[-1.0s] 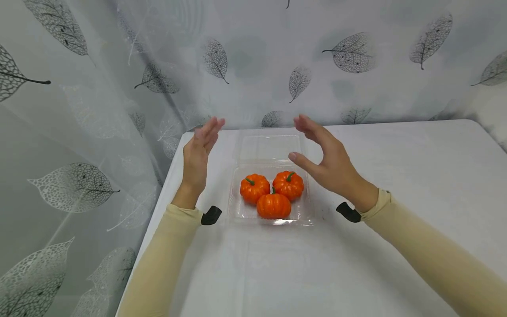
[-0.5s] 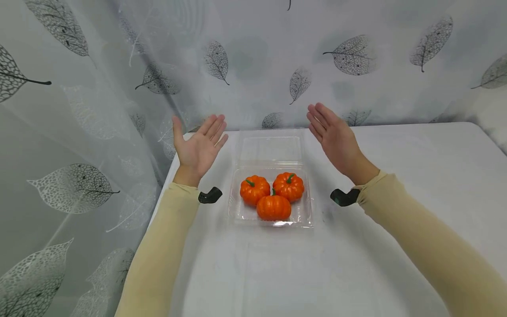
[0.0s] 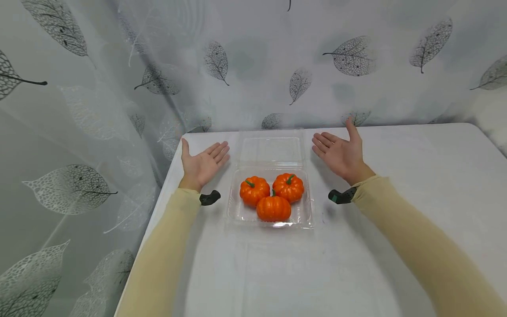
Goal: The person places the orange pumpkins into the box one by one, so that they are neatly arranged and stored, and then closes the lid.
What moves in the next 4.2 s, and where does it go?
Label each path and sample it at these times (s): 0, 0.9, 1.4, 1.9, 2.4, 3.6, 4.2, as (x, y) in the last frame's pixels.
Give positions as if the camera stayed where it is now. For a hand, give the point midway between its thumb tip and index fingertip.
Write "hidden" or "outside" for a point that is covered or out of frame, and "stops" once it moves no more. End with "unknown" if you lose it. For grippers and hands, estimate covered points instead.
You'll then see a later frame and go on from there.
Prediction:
clear plastic hinged box lid: (271, 149) (272, 147) (272, 138) (266, 135) (268, 159) (270, 192) (270, 197)
right hand: (336, 126) (325, 137) (327, 127) (332, 127) (321, 151) (317, 193) (315, 214)

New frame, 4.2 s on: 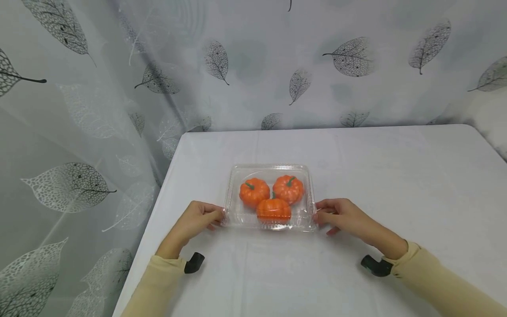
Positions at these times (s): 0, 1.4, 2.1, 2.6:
right hand: (314, 214) (314, 230) stops

